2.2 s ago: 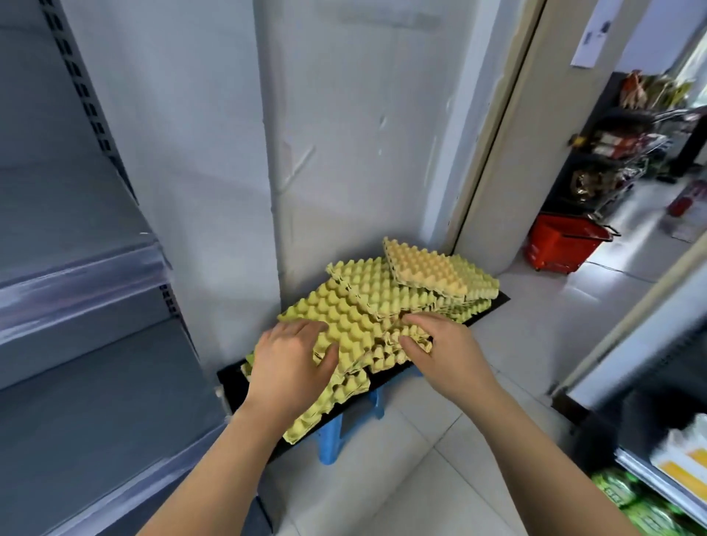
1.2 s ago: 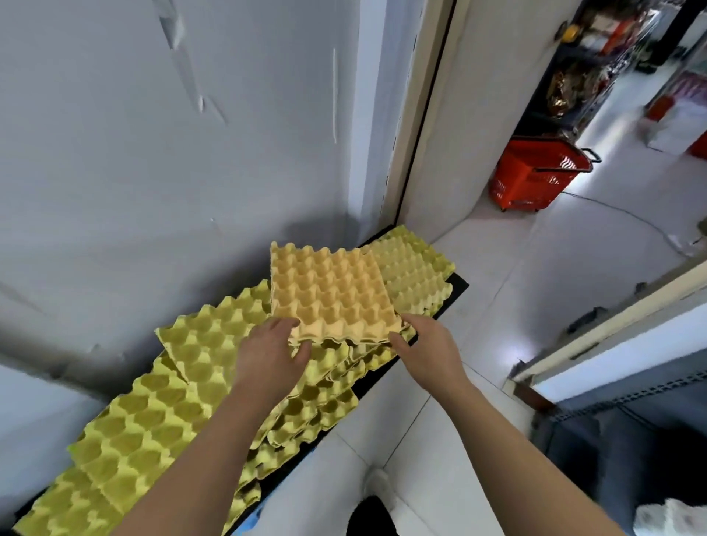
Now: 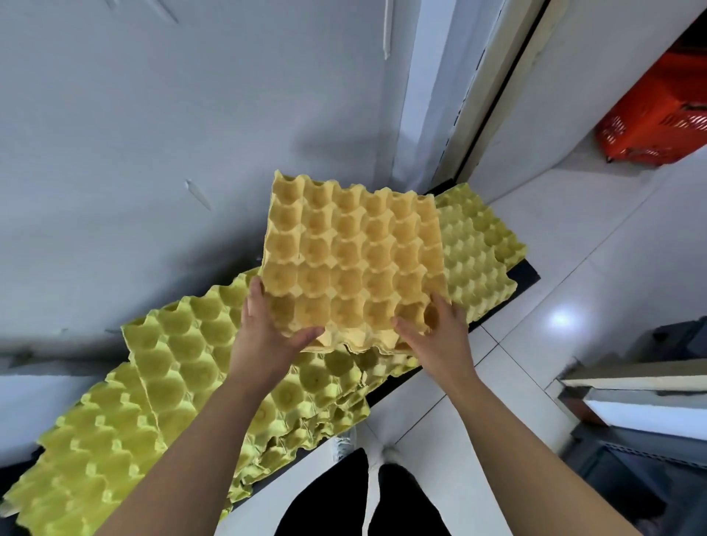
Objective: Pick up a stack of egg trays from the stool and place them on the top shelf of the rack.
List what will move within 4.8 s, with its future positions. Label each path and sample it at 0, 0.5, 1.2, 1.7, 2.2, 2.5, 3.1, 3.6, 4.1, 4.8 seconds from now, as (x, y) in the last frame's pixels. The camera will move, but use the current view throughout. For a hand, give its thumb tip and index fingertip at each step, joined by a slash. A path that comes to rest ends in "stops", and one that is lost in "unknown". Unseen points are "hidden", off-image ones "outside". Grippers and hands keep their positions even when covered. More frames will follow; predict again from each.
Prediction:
orange-yellow egg tray stack: (353, 263) (210, 263) hidden hidden hidden hidden hidden hidden hidden hidden
left hand: (323, 329)/(256, 272) (188, 478)/outside unknown
right hand: (392, 318)/(430, 290) (323, 363)/(359, 241) unknown

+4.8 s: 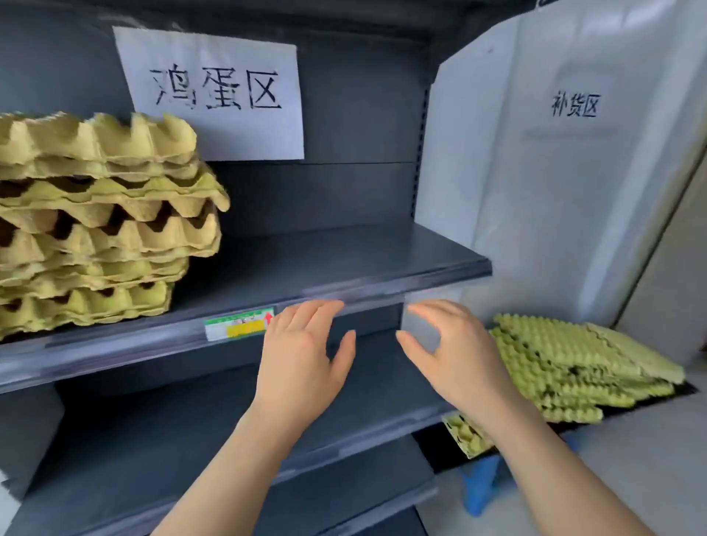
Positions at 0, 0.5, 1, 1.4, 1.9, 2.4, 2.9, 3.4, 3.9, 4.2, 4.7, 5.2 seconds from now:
yellow-green egg tray stack: (552, 340) (552, 340) (552, 340) (552, 340) (552, 340) (546, 333) (549, 317) (550, 285) (547, 261) (510, 234) (394, 220) (337, 238)
left hand: (347, 332)/(338, 309) (576, 362)/(555, 352) (600, 348)/(583, 344) (582, 329)/(567, 320) (570, 347)/(539, 336) (554, 346)/(535, 333) (549, 323)/(519, 315) (567, 290)/(541, 281) (625, 269)/(593, 261) (613, 254)/(578, 245) (457, 235)/(442, 229) (361, 242)/(346, 237)
right hand: (401, 336)/(409, 310) (618, 378)/(619, 366) (653, 356)/(653, 347) (630, 334)/(634, 329) (602, 345)/(599, 340) (588, 348)/(590, 340) (592, 322)/(596, 319) (605, 288)/(605, 275) (637, 259)/(614, 236) (629, 235)/(591, 217) (519, 222)/(491, 207) (435, 244)/(437, 227)

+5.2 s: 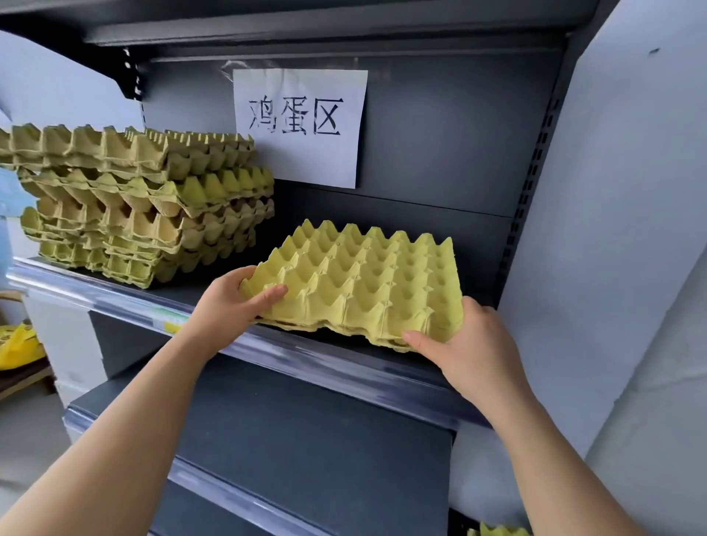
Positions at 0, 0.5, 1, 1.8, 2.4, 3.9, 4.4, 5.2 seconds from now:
yellow-green egg tray stack: (359, 283) (362, 297) (331, 284) stops
yellow-green egg tray stack: (503, 530) (503, 530) (503, 530) (503, 530) outside (703, 502) (640, 388) (391, 260)
left hand: (289, 289)/(279, 278) (281, 284)/(267, 261) (459, 415)/(460, 386) outside outside outside outside/(569, 398) (335, 270)/(284, 241)
right hand: (405, 333)/(445, 313) (381, 331)/(419, 315) (577, 487)/(599, 466) outside outside outside outside (460, 281)/(481, 252)

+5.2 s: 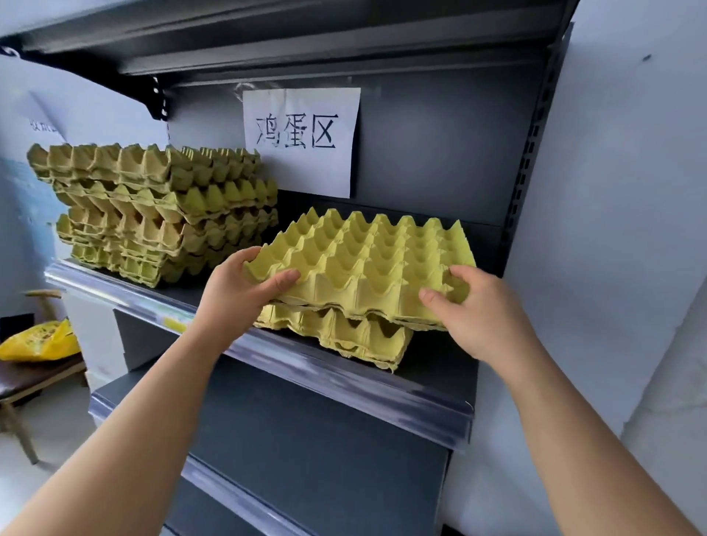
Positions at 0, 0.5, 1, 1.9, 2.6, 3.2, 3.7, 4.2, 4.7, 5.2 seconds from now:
yellow-green egg tray stack: (365, 265) (372, 288) (393, 277) stops
left hand: (301, 273)/(264, 246) (289, 282)/(272, 261) (306, 296)/(305, 279) outside outside outside outside outside outside outside
right hand: (420, 286)/(449, 259) (386, 307)/(424, 284) (405, 333)/(431, 312) outside outside outside outside outside outside outside

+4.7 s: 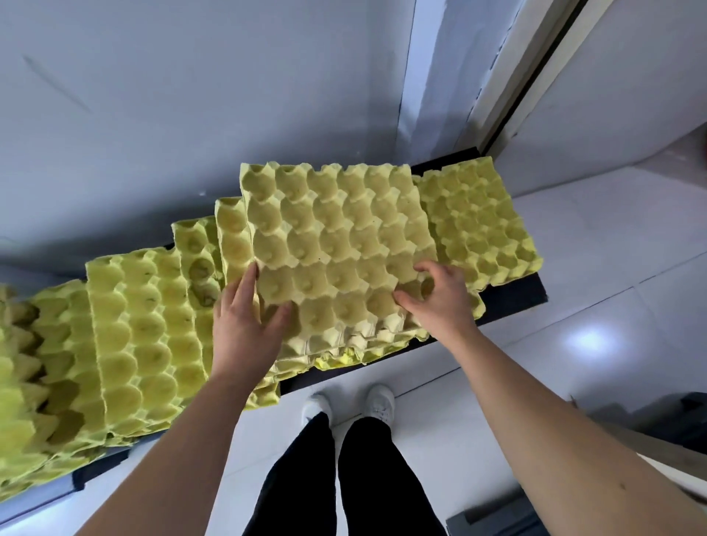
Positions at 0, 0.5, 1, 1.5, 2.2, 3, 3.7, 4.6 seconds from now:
pale yellow egg tray stack: (339, 256) (341, 254) (336, 240) (311, 205) outside hidden hidden hidden
left hand: (290, 302)/(253, 260) (258, 319)/(246, 265) (265, 303)/(249, 270) (209, 286)/(173, 247) unknown
right hand: (391, 294)/(410, 267) (383, 302)/(431, 270) (394, 296)/(428, 257) (399, 257)/(433, 211) unknown

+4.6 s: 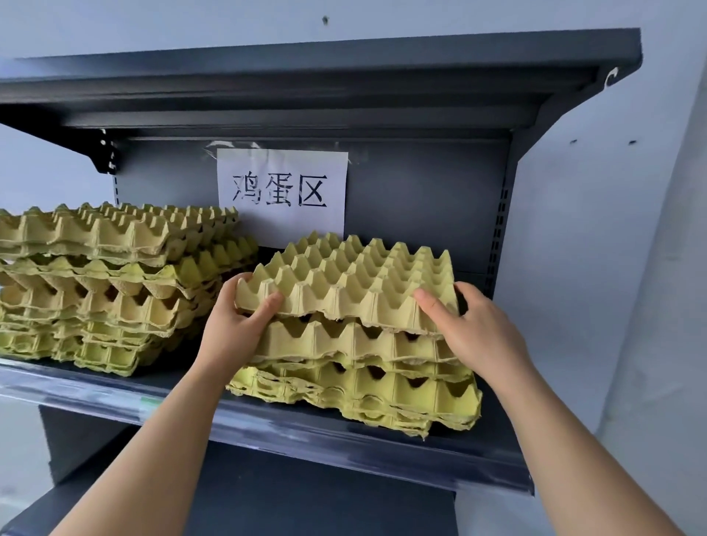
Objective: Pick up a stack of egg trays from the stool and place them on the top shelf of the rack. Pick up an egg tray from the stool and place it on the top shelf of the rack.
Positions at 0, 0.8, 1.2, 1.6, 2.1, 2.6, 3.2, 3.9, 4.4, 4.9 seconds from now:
pale yellow egg tray stack: (353, 298) (380, 301) stops
left hand: (277, 293)/(255, 273) (397, 443)/(399, 411) outside outside outside outside outside outside outside outside/(706, 431)
right hand: (417, 288)/(454, 275) (503, 460)/(534, 417) outside outside outside outside outside outside outside outside

